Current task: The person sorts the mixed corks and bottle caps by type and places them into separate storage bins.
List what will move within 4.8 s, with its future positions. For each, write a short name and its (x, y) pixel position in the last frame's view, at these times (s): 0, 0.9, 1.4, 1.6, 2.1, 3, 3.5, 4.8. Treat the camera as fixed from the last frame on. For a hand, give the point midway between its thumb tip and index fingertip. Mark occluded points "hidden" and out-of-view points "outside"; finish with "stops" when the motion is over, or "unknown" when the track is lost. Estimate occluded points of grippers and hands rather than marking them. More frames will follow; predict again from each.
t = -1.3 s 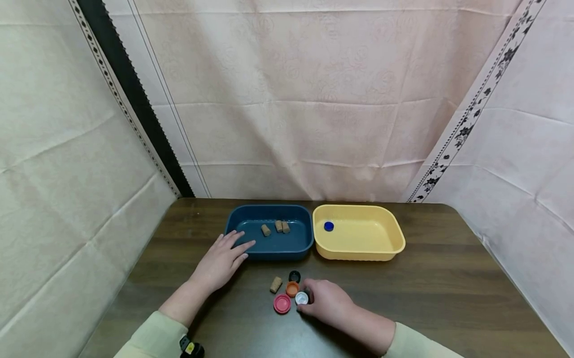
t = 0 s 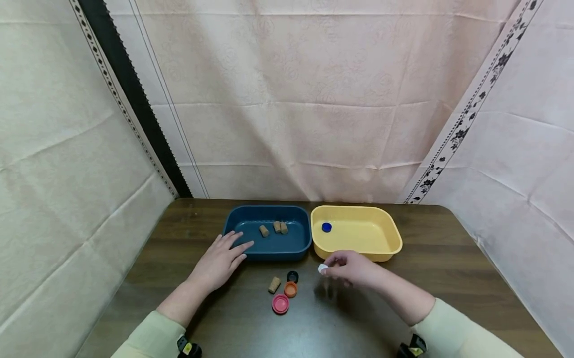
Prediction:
white bottle cap: (323, 268) (343, 227) stops
right hand: (320, 270) (340, 229) (338, 227) (337, 227) (336, 226) (337, 219) (332, 231) (310, 274)

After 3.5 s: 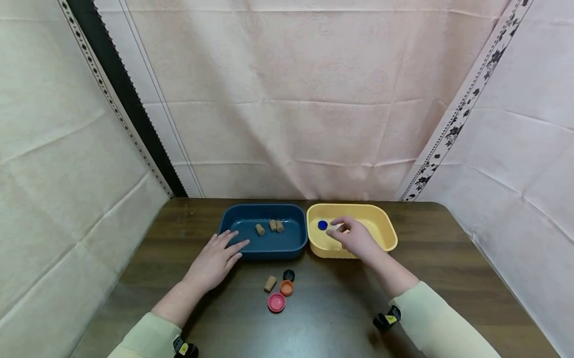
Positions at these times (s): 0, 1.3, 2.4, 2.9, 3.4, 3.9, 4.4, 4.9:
black bottle cap: (289, 275) (289, 275) (287, 277) (288, 278) (290, 276) (305, 278) (317, 263) (342, 231)
right hand: (327, 229) (306, 273) (283, 278) (284, 280) (287, 277) (299, 279) (313, 265) (339, 233)

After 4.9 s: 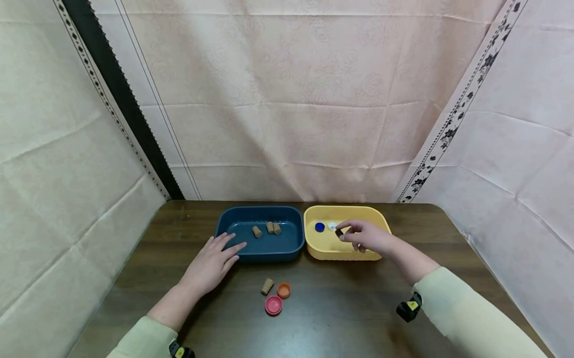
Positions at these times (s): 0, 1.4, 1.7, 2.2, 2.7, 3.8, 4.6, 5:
right hand: (336, 235) (343, 227) (342, 227) (344, 221) (346, 222) (335, 269) (289, 284) (281, 292)

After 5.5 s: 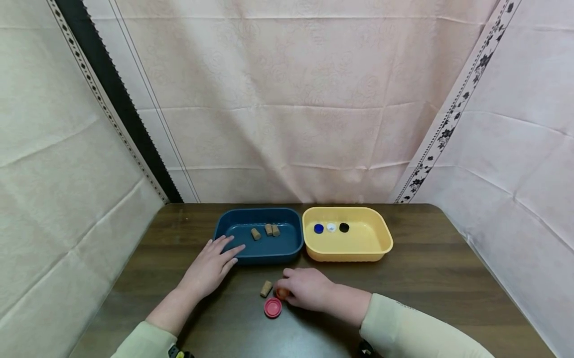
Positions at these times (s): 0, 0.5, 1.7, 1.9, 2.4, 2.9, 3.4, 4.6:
orange bottle cap: (283, 293) (283, 293) (324, 244) (336, 234) (345, 224) (350, 221) (356, 222) (356, 228)
right hand: (278, 296) (278, 296) (320, 246) (332, 235) (341, 224) (348, 221) (350, 224) (354, 219)

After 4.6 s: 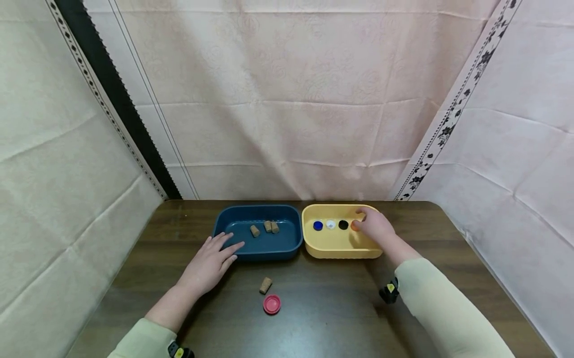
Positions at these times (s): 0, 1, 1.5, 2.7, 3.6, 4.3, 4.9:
large red bottle cap: (272, 304) (272, 304) (272, 304) (272, 304) (272, 305) (284, 287) (303, 252)
right hand: (353, 216) (332, 250) (322, 262) (268, 302) (264, 310) (276, 290) (300, 254)

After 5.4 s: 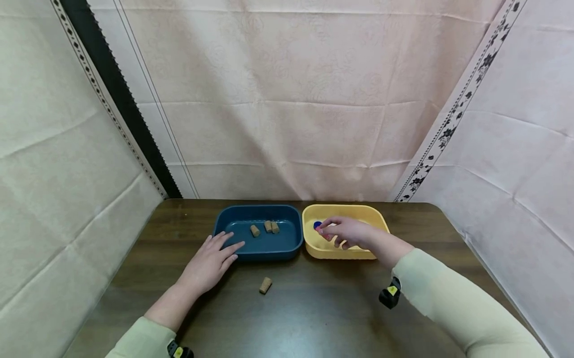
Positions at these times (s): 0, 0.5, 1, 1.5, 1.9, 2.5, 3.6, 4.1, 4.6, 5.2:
right hand: (317, 232) (322, 237) (321, 240) (322, 236) (325, 225) (323, 248) (287, 277) (267, 283) (260, 286) (262, 287)

